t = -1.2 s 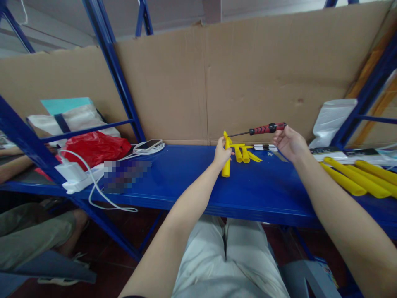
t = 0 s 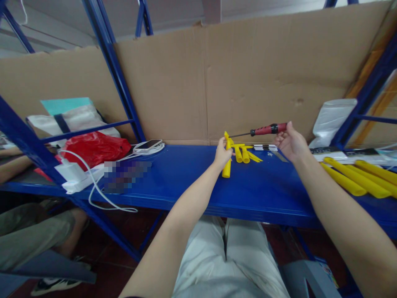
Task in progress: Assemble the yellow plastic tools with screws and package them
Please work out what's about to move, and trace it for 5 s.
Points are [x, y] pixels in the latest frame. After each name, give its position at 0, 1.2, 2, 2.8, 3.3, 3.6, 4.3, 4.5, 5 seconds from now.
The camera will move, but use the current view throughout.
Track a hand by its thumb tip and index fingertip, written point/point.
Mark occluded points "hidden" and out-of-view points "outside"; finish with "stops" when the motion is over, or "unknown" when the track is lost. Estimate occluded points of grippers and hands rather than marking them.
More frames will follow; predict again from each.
red and black screwdriver: [262, 131] [262, 133] [267, 138] [253, 152] [245, 162] [245, 163] [245, 162] [246, 162] [249, 163]
yellow plastic scraper: [228, 157] [228, 157] [229, 158] [228, 159] [228, 159] [229, 158] [233, 164] [234, 163] [236, 166]
left hand: [232, 150]/[228, 136] [232, 150]/[228, 135] [233, 151]/[229, 139] [229, 152]/[226, 142] [230, 152]/[228, 141] [232, 153]/[230, 140] [239, 159]/[237, 146] [239, 159]/[237, 146] [240, 159]/[242, 152]
right hand: [287, 120]/[285, 129] [276, 125]/[280, 130] [283, 124]/[288, 130] [260, 139]/[269, 144] [250, 161]/[257, 161] [249, 162]/[258, 164] [250, 160]/[260, 164] stops

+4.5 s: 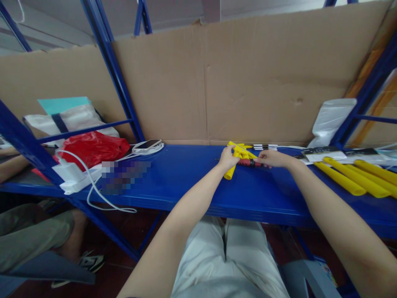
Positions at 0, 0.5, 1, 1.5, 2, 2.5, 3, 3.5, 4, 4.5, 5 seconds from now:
yellow plastic scraper: [233, 163] [235, 166] [237, 164] [238, 164] [237, 163] [235, 167] [224, 156] [214, 150] [214, 151] [228, 156] [247, 162]
black and white packaging card: hidden hidden hidden hidden [269, 126] [258, 136] [252, 140] [245, 143] [242, 145] [233, 148] [238, 142]
left hand: [238, 159]/[236, 146] [239, 159]/[242, 152] [239, 158]/[240, 151] [239, 158]/[241, 150] [238, 156]/[237, 151] [241, 159]/[239, 152] [224, 144]/[224, 146] [205, 144]/[202, 142] [204, 146]/[201, 144] unknown
right hand: [251, 160]/[259, 164] [252, 160]/[260, 165] [272, 142]/[272, 143] [264, 145]/[268, 143] [273, 128]/[277, 126] [261, 136]/[267, 130] [255, 142]/[261, 132] [255, 144]/[255, 137] [251, 146]/[255, 144] [241, 148]/[246, 146] [245, 141]/[251, 142]

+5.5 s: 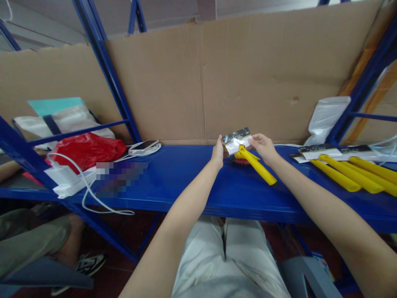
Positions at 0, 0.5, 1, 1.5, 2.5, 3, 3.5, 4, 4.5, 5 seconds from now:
yellow plastic scraper: [251, 159] [253, 161] [251, 160] [248, 160] [252, 154] [336, 140] [347, 155] [352, 158] [353, 158] [355, 163]
black and white packaging card: [236, 142] [238, 148] [233, 148] [229, 148] [237, 146] [313, 135] [320, 148] [323, 149] [321, 149] [330, 148]
left hand: [220, 135]/[229, 141] [233, 148]/[234, 145] [228, 147]/[230, 143] [224, 147]/[227, 140] [227, 147]/[227, 142] [228, 147]/[227, 143] [229, 148]/[228, 144] [228, 149]/[227, 145] [228, 149]/[227, 144] [232, 155]/[234, 152]
right hand: [246, 138]/[250, 140] [248, 144]/[248, 144] [236, 152]/[238, 147] [237, 157]/[234, 153] [246, 153]/[237, 149] [321, 146]/[317, 139] [331, 153]/[333, 153] [334, 151]/[340, 151] [333, 150]/[333, 148] unknown

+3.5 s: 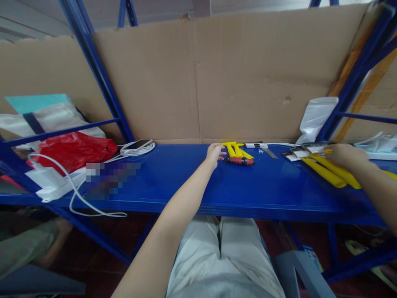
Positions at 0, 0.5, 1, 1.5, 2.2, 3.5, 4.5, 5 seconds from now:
yellow plastic scraper: [335, 153] [339, 156] [340, 156] [340, 161] stops
yellow plastic scraper: [231, 150] [231, 150] [231, 150] [231, 150] [230, 150] [229, 146] [242, 137] [230, 143]
left hand: [224, 147]/[223, 143] [223, 148]/[222, 144] [223, 148]/[222, 143] [227, 154]/[229, 151] [226, 154]/[229, 151] [218, 152]/[222, 149] [233, 144]/[232, 136] [230, 150]/[228, 144]

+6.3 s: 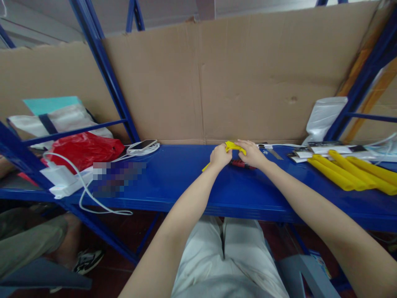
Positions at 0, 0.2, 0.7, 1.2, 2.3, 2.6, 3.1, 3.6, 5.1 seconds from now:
thin metal blade: [275, 154] [275, 154] [275, 154] [275, 154] [273, 154] [270, 144] [247, 141] [238, 146] [241, 148]
right hand: [240, 152]/[233, 144] [240, 152]/[232, 146] [272, 135]/[267, 133] [274, 157]/[278, 156] [272, 154]/[277, 154] [270, 148]/[274, 148] [252, 144]/[251, 146] [245, 149]/[245, 151] [241, 154]/[250, 156]

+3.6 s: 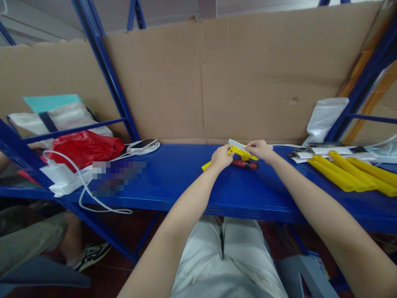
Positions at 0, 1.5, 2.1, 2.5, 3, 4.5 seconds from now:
thin metal blade: [239, 146] [241, 148] [242, 147] [242, 149] [252, 153] [252, 153]
left hand: [233, 153]/[231, 147] [235, 154]/[235, 145] [235, 154]/[241, 147] [236, 154]/[241, 148] [243, 158]/[250, 151] [243, 157]/[250, 151]

